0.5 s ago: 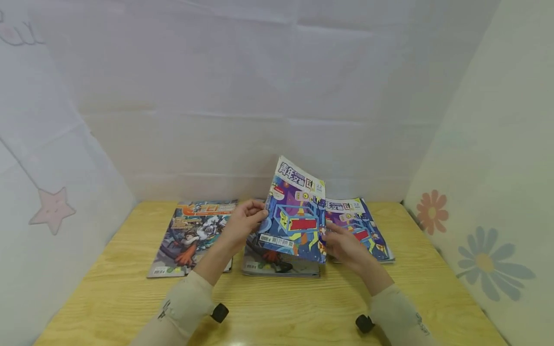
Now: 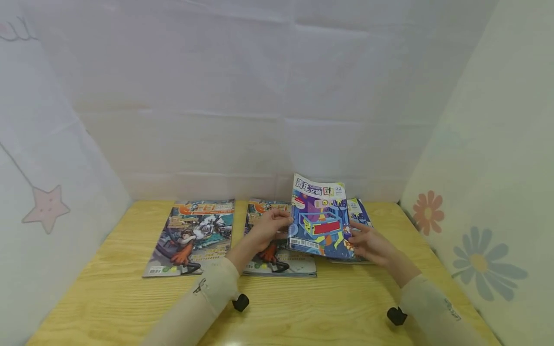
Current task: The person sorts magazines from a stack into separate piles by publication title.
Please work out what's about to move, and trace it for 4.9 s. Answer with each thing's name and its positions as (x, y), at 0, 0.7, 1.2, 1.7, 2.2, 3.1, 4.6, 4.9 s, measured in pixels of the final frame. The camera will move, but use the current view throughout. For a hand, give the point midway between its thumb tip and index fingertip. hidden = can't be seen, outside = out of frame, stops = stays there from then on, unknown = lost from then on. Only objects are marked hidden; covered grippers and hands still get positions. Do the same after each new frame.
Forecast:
purple and blue magazine with white header: (320, 219) (349, 227) stops
comic magazine with orange title: (279, 239) (279, 239) (279, 239) (279, 239) (279, 239) (279, 239) (276, 223) (275, 216)
left hand: (285, 219) (315, 230) (318, 233) (304, 228) (273, 231) (234, 235) (244, 234) (239, 229)
right hand: (343, 229) (368, 233) (371, 231) (374, 232) (339, 233) (303, 237) (306, 233) (306, 226)

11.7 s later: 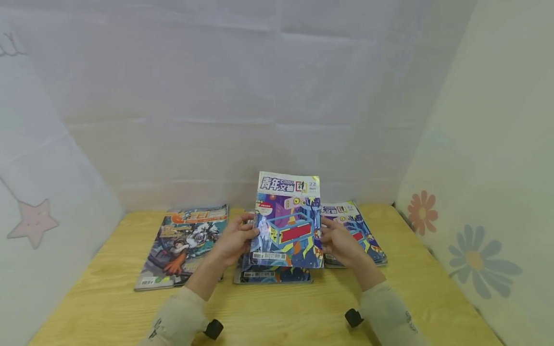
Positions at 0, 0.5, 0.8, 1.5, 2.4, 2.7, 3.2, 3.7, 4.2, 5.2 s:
purple and blue magazine with white header: (287, 220) (315, 219) (327, 224) (343, 229) stops
purple and blue magazine with white header: (274, 272) (274, 272) (274, 272) (274, 272) (274, 272) (274, 272) (274, 272) (274, 272) (263, 242) (275, 243)
left hand: (250, 223) (279, 223) (293, 227) (314, 234) (306, 230) (289, 230) (260, 233) (240, 237) (240, 244) (247, 242)
right hand: (313, 228) (338, 224) (350, 227) (367, 232) (362, 216) (347, 214) (316, 223) (296, 242) (295, 256) (296, 253)

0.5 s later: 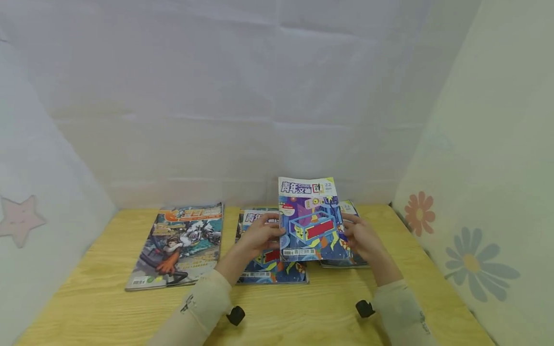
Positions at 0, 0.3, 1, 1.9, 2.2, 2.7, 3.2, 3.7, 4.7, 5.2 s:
purple and blue magazine with white header: (313, 219) (325, 224) (341, 230) stops
left hand: (276, 222) (290, 227) (310, 234) (303, 230) (285, 230) (256, 233) (235, 237) (235, 244) (243, 242) (239, 238)
right hand: (336, 224) (348, 227) (364, 232) (360, 217) (344, 215) (313, 223) (293, 242) (291, 256) (292, 254) (294, 246)

